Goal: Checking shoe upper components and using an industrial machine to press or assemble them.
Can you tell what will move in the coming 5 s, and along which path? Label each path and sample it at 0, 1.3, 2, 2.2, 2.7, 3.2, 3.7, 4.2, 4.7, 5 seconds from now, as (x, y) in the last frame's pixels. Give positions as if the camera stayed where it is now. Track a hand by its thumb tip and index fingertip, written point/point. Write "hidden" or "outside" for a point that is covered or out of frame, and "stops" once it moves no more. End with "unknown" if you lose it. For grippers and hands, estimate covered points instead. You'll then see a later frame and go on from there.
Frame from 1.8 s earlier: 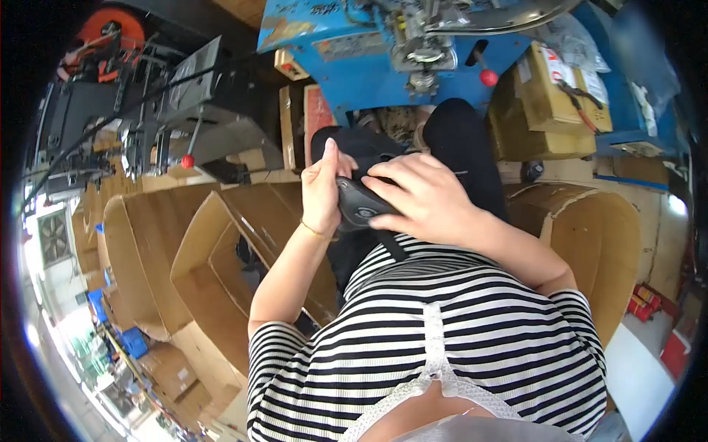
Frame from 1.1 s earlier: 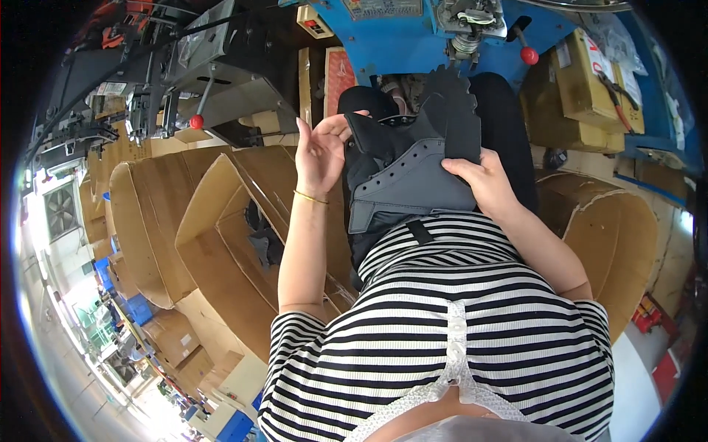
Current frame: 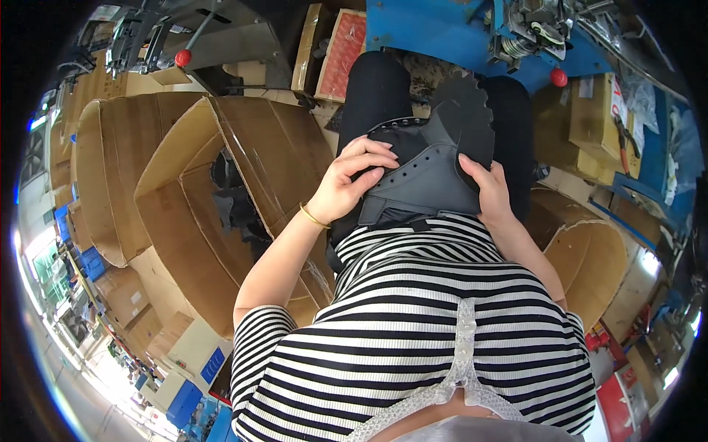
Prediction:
black leather boot upper: (434, 168) (499, 182) (556, 108) (561, 86) (543, 83) (544, 77) (539, 70) (539, 62) (528, 62) (527, 63)
left hand: (382, 174)/(394, 169) (466, 207)/(472, 182) (534, 45)/(508, 48) (534, 13)/(506, 17) (521, 7)/(502, 17) (518, 3)/(498, 9) (526, 7)/(503, 10) outside/(502, 0) (510, 0)/(491, 4) (501, 2)/(481, 2)
right hand: (462, 158)/(451, 157) (537, 198)/(532, 183) (590, 138)/(587, 135) (605, 118)/(597, 109) (601, 111)/(577, 91) (596, 109)/(582, 99) (592, 98)/(584, 97) (594, 82)/(588, 85) (580, 80)/(572, 79) (574, 80)/(569, 81)

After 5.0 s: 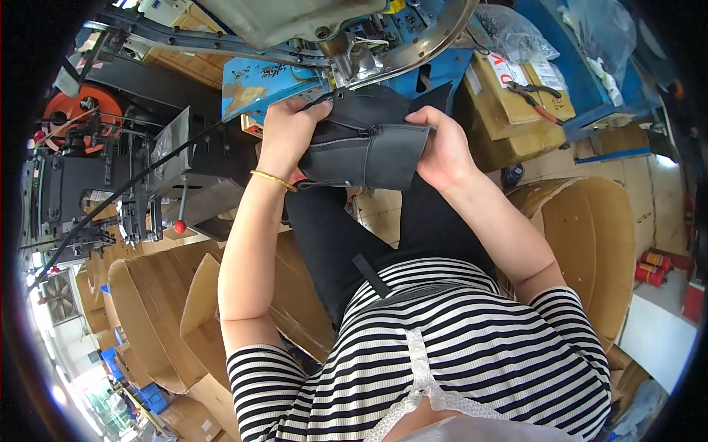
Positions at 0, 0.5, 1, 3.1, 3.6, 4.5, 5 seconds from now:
black leather boot upper: (371, 135) (361, 136) (359, 133) (342, 135) (338, 139) hidden hidden
left hand: (326, 104)/(320, 111) (320, 111)/(321, 117) (316, 108)/(318, 113) (341, 92)/(337, 95) (340, 94)/(337, 99) (194, 314)/(193, 317) (238, 289)/(234, 287)
right hand: (411, 113)/(407, 119) (391, 112)/(387, 118) (391, 110)/(386, 115) (353, 117)/(346, 110) (350, 117)/(343, 113) (501, 266)/(499, 267) (491, 253)/(493, 245)

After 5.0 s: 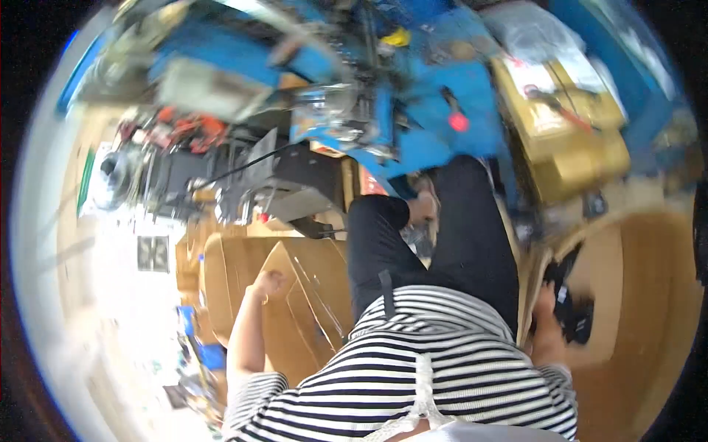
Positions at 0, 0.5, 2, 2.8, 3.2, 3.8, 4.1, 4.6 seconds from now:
black leather boot upper: (568, 301) (594, 287) (395, 240) (366, 167) (363, 165) (359, 159) (359, 162) (365, 159)
left hand: (292, 279)/(291, 277) (339, 231)/(335, 218) (362, 268)/(366, 237) (337, 148)/(336, 142) (336, 131)/(332, 124) (331, 133)/(332, 129) (335, 131)/(338, 128) (341, 131)/(340, 123)
right hand: (548, 289)/(553, 280) (622, 252)/(622, 256) (429, 240)/(430, 230) (411, 156)/(401, 160) (401, 144)/(388, 149) (394, 131)/(387, 139) (395, 128)/(383, 136) (401, 133)/(388, 140)

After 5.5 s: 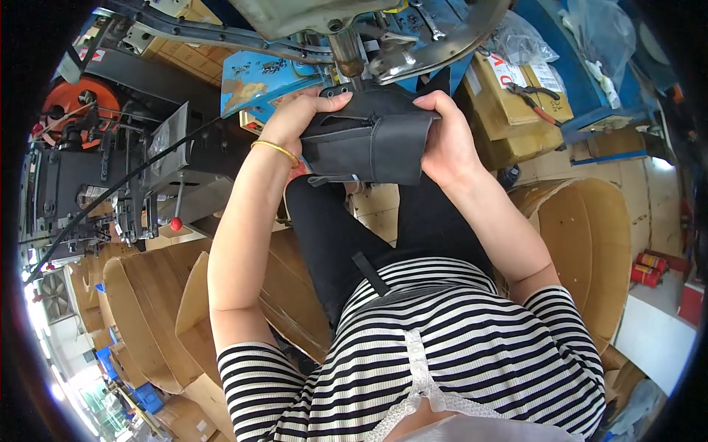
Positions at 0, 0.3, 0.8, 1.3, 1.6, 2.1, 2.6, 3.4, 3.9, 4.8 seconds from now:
black leather boot upper: (368, 133) (361, 132) (358, 133) (352, 137) (352, 134) (352, 136) (341, 133) (331, 143) (347, 242) (377, 269)
left hand: (345, 97)/(329, 97) (341, 89)/(343, 98) (342, 97)/(338, 104) (347, 105)/(344, 105) (341, 100)/(339, 93) (346, 99)/(342, 96) (345, 94)/(341, 97) (337, 103)/(336, 108) (350, 219)/(342, 220) (372, 276)/(364, 264)
right hand: (419, 94)/(405, 102) (393, 101)/(383, 108) (394, 104)/(387, 111) (376, 122)/(373, 118) (371, 116)/(368, 115) (376, 111)/(366, 109) (356, 124)/(349, 116) (347, 145)/(340, 136) (363, 321)/(344, 304) (423, 265)/(407, 263)

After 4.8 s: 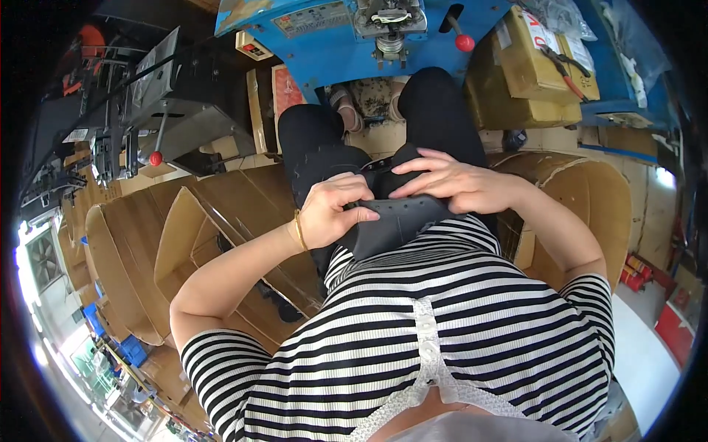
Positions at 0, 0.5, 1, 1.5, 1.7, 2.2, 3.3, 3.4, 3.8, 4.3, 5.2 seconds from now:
black leather boot upper: (382, 210) (399, 147) (414, 56) (380, 57) (425, 60) (427, 41) (415, 57) (413, 58) (407, 60) (398, 51) (382, 54)
left hand: (374, 218)/(366, 204) (353, 170)/(366, 114) (335, 22)/(359, 2) (338, 15)/outside (404, 17)/outside (403, 8)/outside (335, 27)/(359, 6) (332, 28)/(353, 8) (330, 37)/(355, 18) (317, 38)/(340, 16) (325, 39)/(327, 23)
right hand: (436, 213)/(416, 208) (456, 131)/(441, 112) (464, 32)/(445, 25) (442, 34)/(429, 29) (370, 29)/(350, 29) outside (454, 31)/(435, 30) (452, 28)/(433, 27) (445, 32)/(429, 36) (434, 20)/(426, 27) (421, 14)/(419, 26)

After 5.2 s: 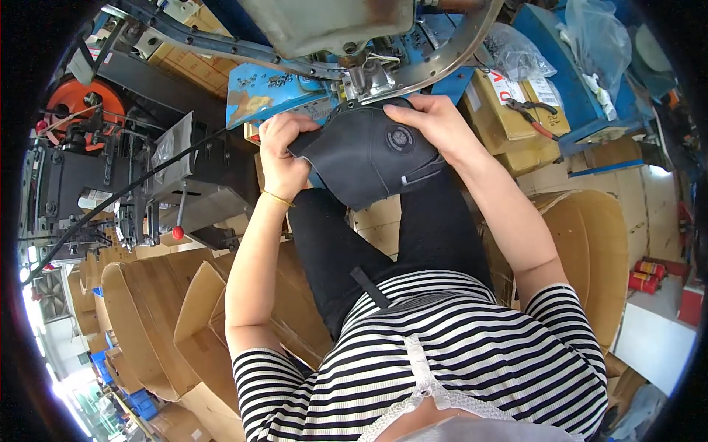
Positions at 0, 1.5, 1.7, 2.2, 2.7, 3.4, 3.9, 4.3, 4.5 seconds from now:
black leather boot upper: (363, 152) (357, 160) (358, 158) (355, 161) (352, 166) (323, 198) (312, 229) (303, 214) (245, 280)
left hand: (316, 143)/(316, 130) (326, 153)/(327, 132) (328, 156)/(329, 135) (322, 157)/(323, 135) (316, 162)/(315, 143) (276, 207)/(290, 191) (269, 242)/(285, 226) (249, 235)/(260, 220) (181, 275)/(189, 258)
right hand: (389, 111)/(390, 120) (395, 133)/(386, 129) (394, 135)/(386, 132) (390, 134)/(383, 128) (378, 131)/(373, 135) (361, 228)/(356, 205) (346, 317)/(331, 305) (344, 330)/(318, 319) (372, 308)/(356, 299)

